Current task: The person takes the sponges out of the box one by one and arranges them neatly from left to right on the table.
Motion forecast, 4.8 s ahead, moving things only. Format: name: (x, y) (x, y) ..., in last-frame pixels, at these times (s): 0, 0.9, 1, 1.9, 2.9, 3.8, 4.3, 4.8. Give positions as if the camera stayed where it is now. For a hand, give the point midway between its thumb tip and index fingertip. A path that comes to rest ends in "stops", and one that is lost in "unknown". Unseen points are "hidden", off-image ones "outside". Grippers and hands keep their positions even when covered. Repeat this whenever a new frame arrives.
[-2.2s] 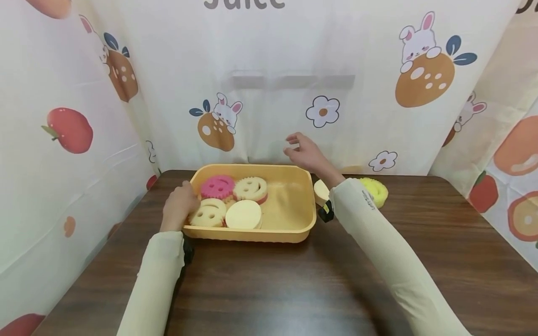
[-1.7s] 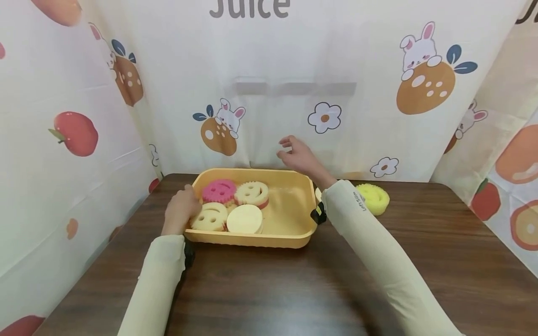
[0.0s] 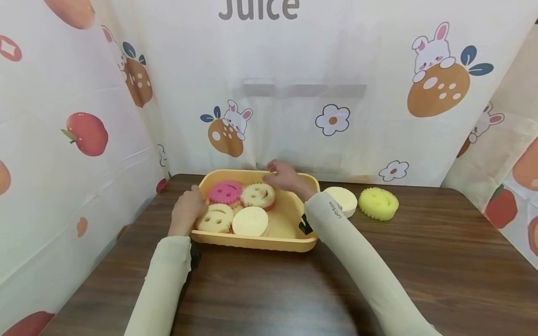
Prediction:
right hand: (265, 173) (262, 181) (262, 182) (261, 191) (262, 196) (265, 183) (267, 178) (267, 177)

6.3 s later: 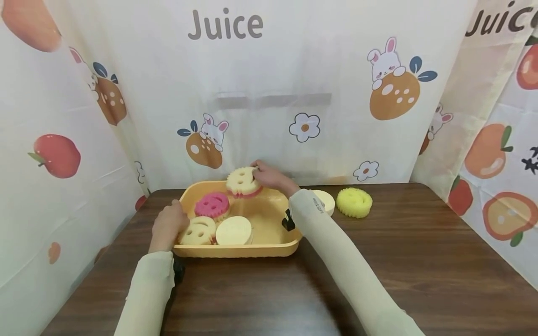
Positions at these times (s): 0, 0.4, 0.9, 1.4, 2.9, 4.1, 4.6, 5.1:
cream and pink smiley sponge: (245, 182) (253, 178) (268, 172) (284, 167) (354, 175) (385, 188) (391, 192) (390, 196)
right hand: (251, 170) (261, 164) (276, 160) (293, 154) (370, 164) (404, 185) (412, 189) unknown

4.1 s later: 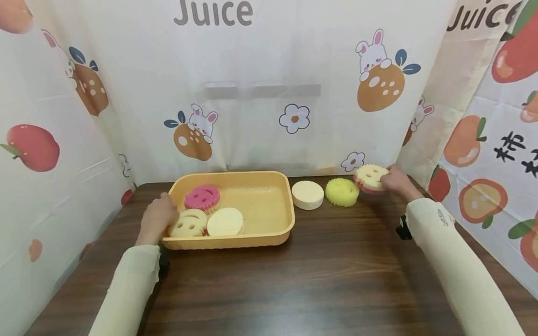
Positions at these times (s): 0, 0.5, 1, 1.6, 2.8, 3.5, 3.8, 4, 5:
cream and pink smiley sponge: (372, 178) (377, 183) (376, 186) stops

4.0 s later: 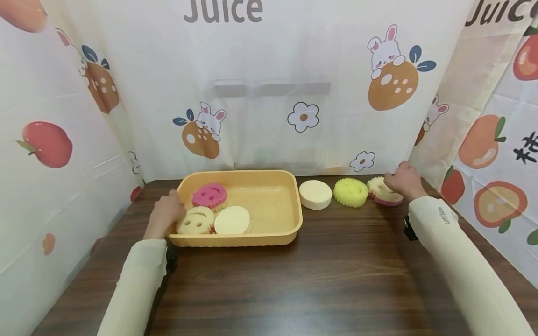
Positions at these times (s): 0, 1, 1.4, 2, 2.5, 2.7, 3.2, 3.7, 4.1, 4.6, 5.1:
right hand: (400, 170) (339, 148) (309, 152) (283, 161) (268, 167) (266, 170) (261, 177) (251, 187) (246, 193) (243, 199) (239, 202)

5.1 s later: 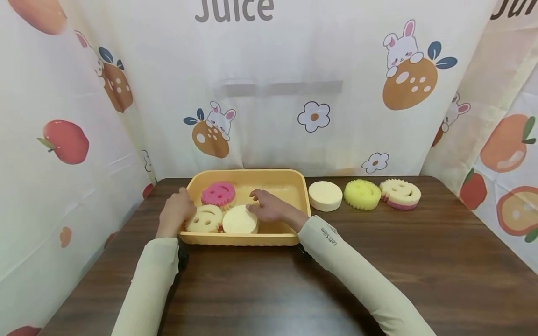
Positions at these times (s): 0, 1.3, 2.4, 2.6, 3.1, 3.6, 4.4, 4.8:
plain cream round sponge: (240, 220) (241, 220) (241, 219) (240, 218) (241, 216) (242, 212) (253, 198) (264, 194)
right hand: (247, 202) (244, 213) (243, 209) (243, 209) (245, 204) (248, 198) (259, 182) (271, 177)

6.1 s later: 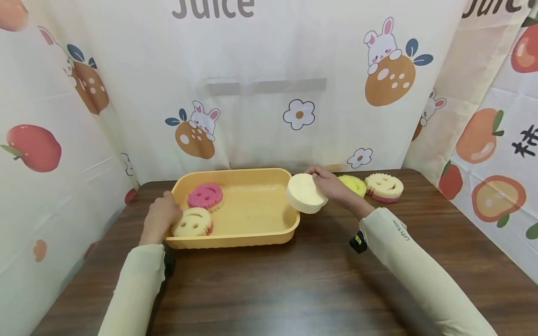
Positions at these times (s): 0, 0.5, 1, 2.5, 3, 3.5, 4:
plain cream round sponge: (307, 193) (316, 201) (319, 212) (316, 222) stops
right hand: (310, 175) (317, 183) (319, 194) (317, 206) stops

